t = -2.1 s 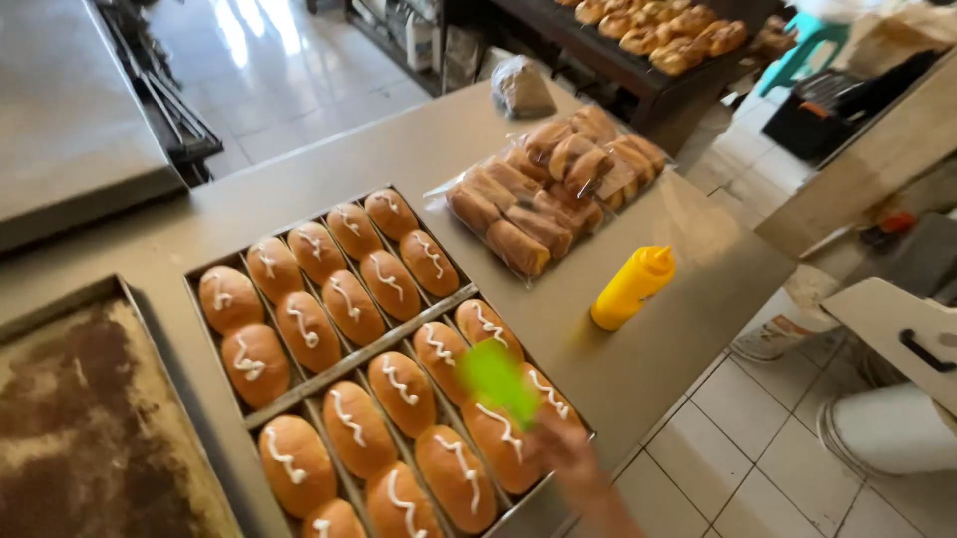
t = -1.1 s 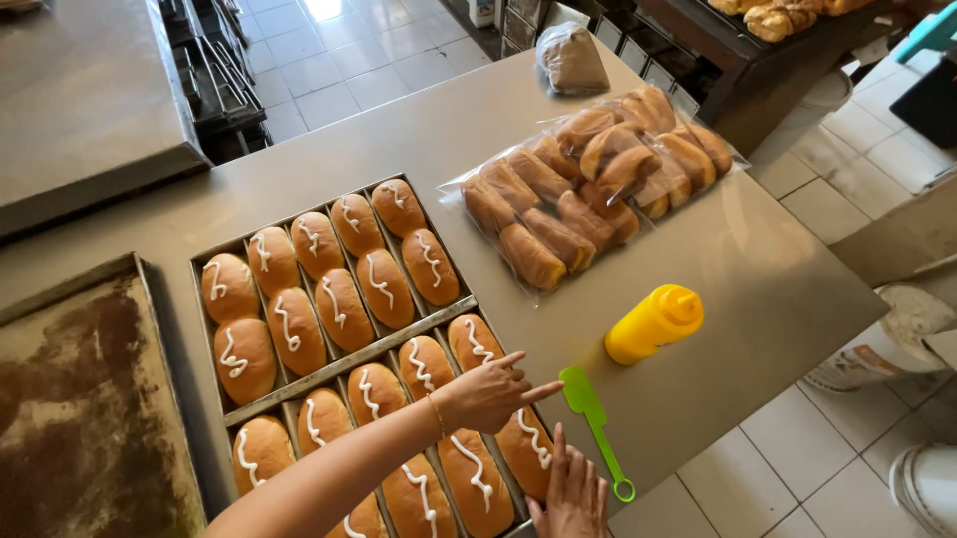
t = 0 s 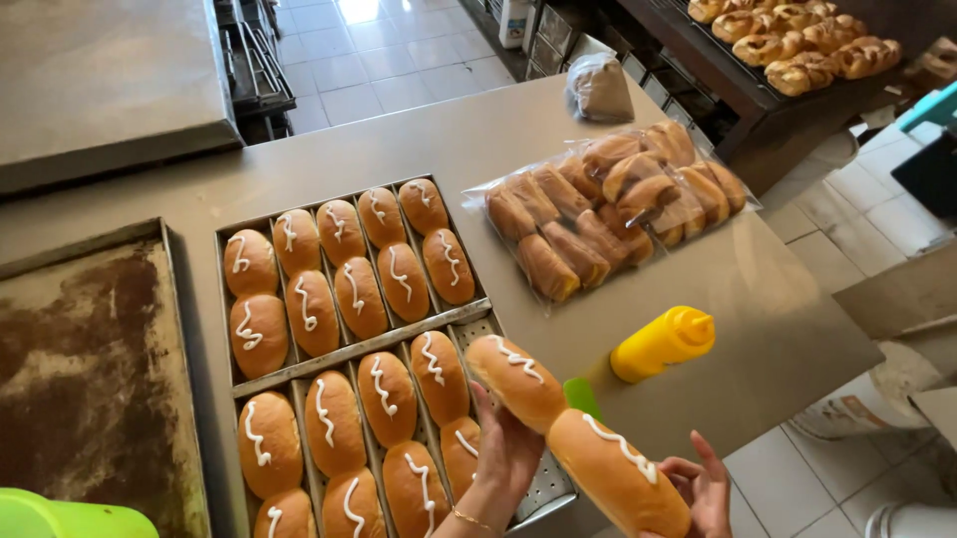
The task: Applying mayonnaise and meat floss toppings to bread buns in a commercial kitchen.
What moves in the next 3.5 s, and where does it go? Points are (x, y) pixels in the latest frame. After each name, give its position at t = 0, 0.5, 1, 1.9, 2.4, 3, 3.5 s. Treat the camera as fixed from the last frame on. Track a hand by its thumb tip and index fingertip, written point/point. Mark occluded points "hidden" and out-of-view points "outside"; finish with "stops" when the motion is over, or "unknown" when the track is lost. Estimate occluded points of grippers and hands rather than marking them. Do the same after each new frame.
green plastic spatula: (582, 398) (582, 398) (582, 398) (582, 398) (582, 398) (498, 454) (455, 514)
oval bread bun with topping: (516, 381) (478, 396) (449, 355) (440, 443) (409, 457) (449, 473) (423, 465)
oval bread bun with mayonnaise: (618, 474) (550, 484) (540, 465) (526, 452) stops
left hand: (471, 386)/(531, 376) (424, 374)/(492, 367) (390, 331)/(459, 317) (371, 441)/(461, 422) (358, 448)/(420, 429) (381, 466)/(435, 443) (359, 472)/(421, 431)
right hand: (679, 463)/(674, 455) (584, 490)/(573, 459) (574, 496)/(546, 479) (532, 505)/(569, 445) (605, 440)/(628, 415) (544, 469)/(530, 447) (517, 476)/(496, 474)

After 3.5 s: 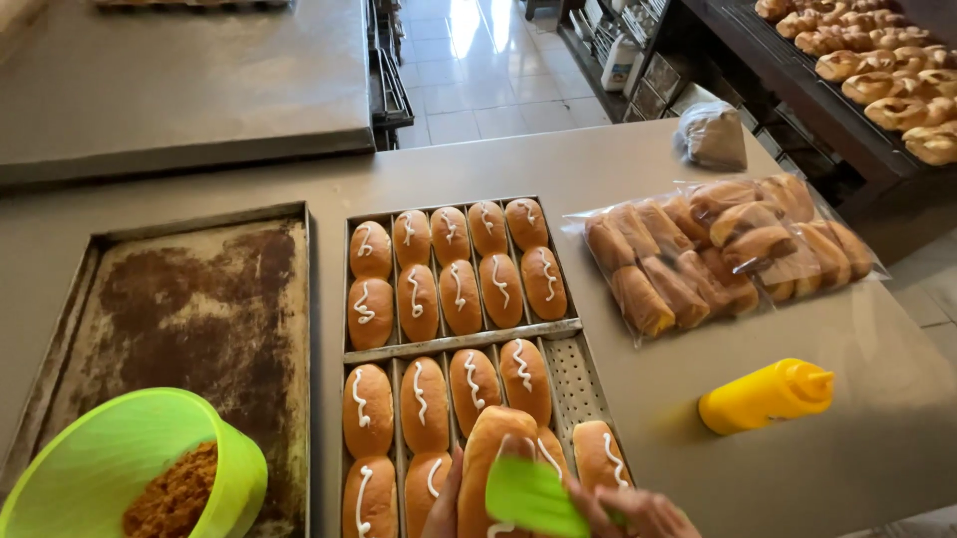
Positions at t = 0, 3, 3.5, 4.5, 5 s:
green plastic spatula: (544, 502) (556, 525) (568, 448) (612, 478) (560, 524)
oval bread bun with topping: (495, 463) (506, 466) (502, 483) (496, 502) (502, 488)
left hand: (454, 448)/(511, 424) (475, 447)/(505, 409) (485, 434)/(529, 446) (485, 449)/(521, 473) (488, 440)/(524, 481)
right hand: (592, 492)/(575, 483) (603, 497)/(604, 490) (608, 493)/(585, 458) (645, 484)/(602, 471) (618, 487)/(575, 488)

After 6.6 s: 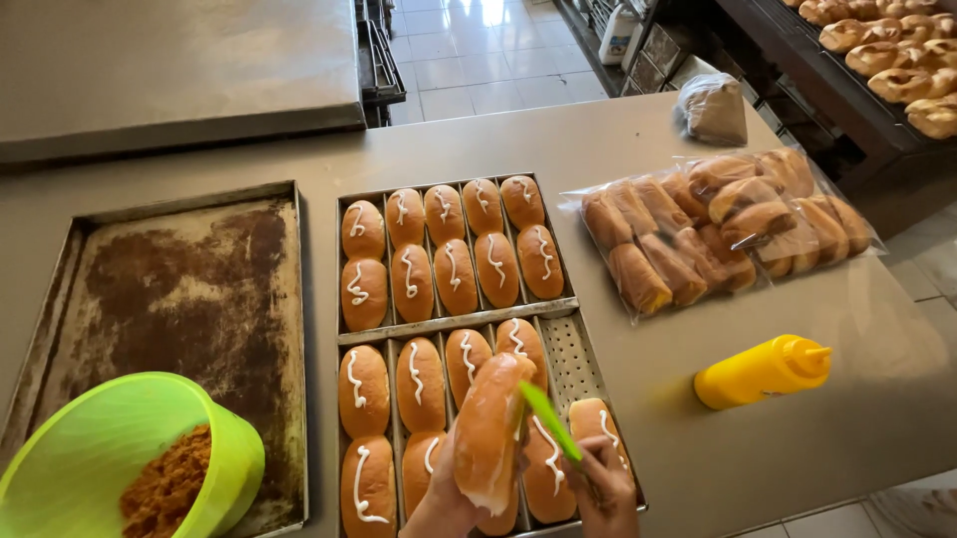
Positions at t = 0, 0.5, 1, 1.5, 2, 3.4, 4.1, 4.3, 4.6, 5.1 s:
green plastic spatula: (555, 426) (560, 436) (559, 466) (550, 522) (585, 469) (557, 474) (523, 519) (579, 411) (519, 492) (591, 490)
oval bread bun with topping: (500, 457) (503, 450) (506, 466) (502, 462) (500, 473) (492, 436) (496, 451) (503, 458) (497, 446) (497, 454)
right hand: (564, 469)/(557, 452) (591, 466)/(576, 431) (622, 481)/(584, 453) (593, 503)/(584, 491) (615, 498)/(598, 472) (599, 462)/(591, 449) (589, 499)/(602, 509) (620, 462)/(598, 430) (558, 511)/(538, 484) (616, 460)/(597, 459)

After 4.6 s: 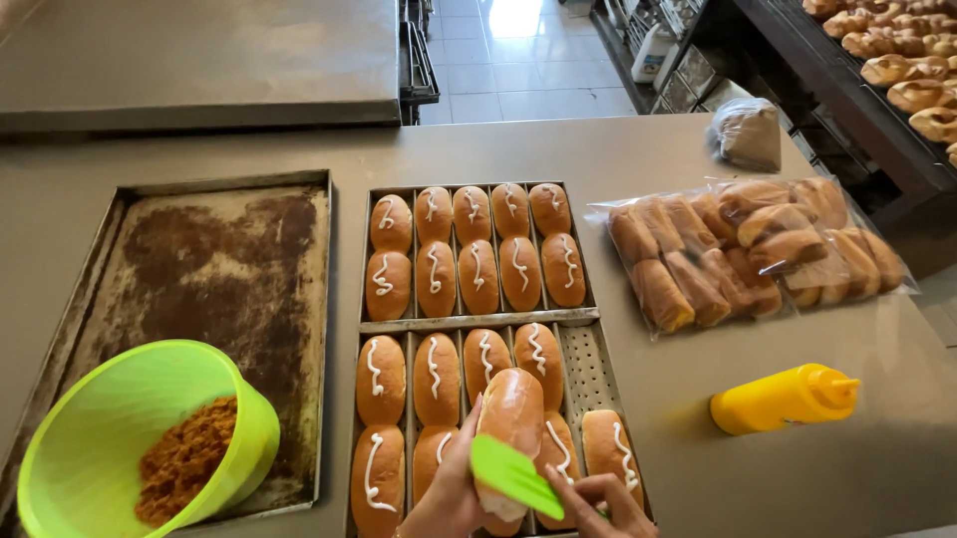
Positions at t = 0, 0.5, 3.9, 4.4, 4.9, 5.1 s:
green plastic spatula: (526, 483) (597, 488) (641, 451) (595, 459) stops
oval bread bun with topping: (508, 436) (507, 443) hidden (312, 456) (35, 390) (77, 394)
green bowl of meat floss: (148, 439) (148, 439) (148, 439) (148, 439) (148, 439) (170, 444)
right hand: (563, 506)/(546, 477) (626, 460)/(608, 456) (641, 497)/(649, 485) (659, 401)/(666, 400) (270, 467)/(250, 440) (281, 506)/(258, 502)

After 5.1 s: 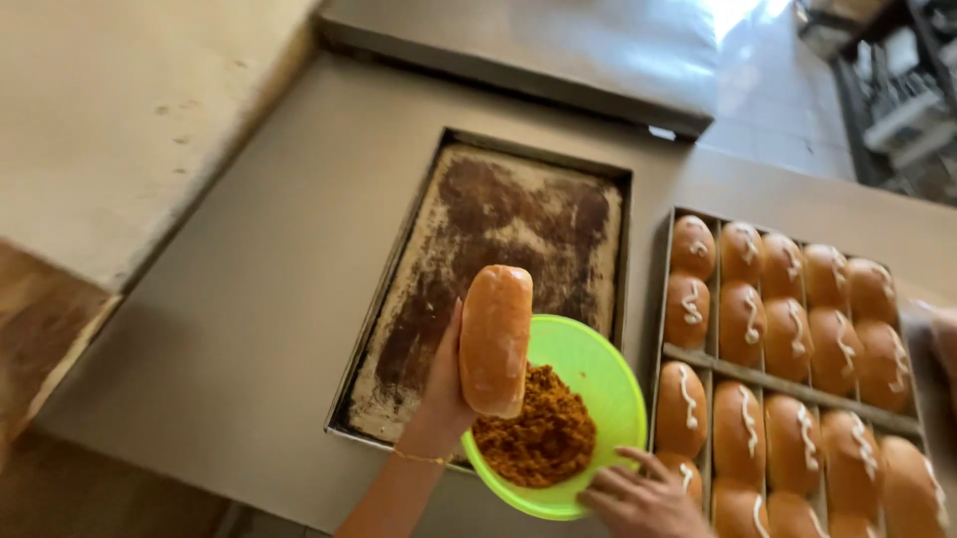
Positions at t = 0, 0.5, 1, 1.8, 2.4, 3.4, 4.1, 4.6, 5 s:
oval bread bun with topping: (495, 341) (504, 346) (522, 384) (541, 417) (541, 418) stops
green bowl of meat floss: (553, 417) (534, 391) stops
left hand: (457, 312)/(502, 309) (459, 321)/(508, 326) (487, 330)/(530, 348) (513, 360)/(552, 376) (515, 361)/(553, 380) (523, 361)/(561, 389) (520, 359)/(560, 379) (524, 362)/(562, 390) (522, 360)/(562, 380)
right hand: (600, 507)/(580, 494) (561, 426)/(538, 401) (578, 435)/(570, 403) (580, 398)/(573, 353) (574, 413)/(569, 368) (558, 383)/(553, 360) (555, 398)/(550, 385) (548, 383)/(534, 367) (567, 388)/(557, 373)

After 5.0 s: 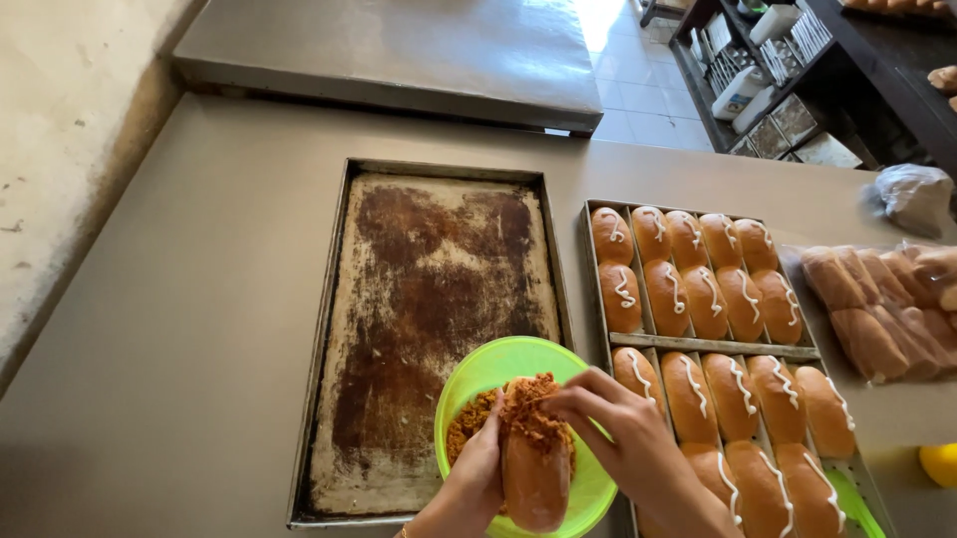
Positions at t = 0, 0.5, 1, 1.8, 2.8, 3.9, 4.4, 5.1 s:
oval bread bun with topping: (535, 454) (531, 449) (541, 460) (535, 458) (524, 442) (528, 438) (528, 434) (530, 426)
left hand: (498, 395)/(539, 402) (492, 394)/(538, 397) (506, 401)/(544, 411) (497, 395)/(541, 401) (490, 391)/(535, 398) (482, 389)/(526, 387) (482, 389)/(529, 389) (488, 387)/(533, 395)
right hand: (557, 419)/(544, 407) (540, 459)/(542, 444) (523, 403)/(541, 353) (537, 416)/(557, 345) (543, 438)/(533, 452) (574, 451)/(559, 413) (560, 451)/(547, 418) (538, 460)/(533, 447)

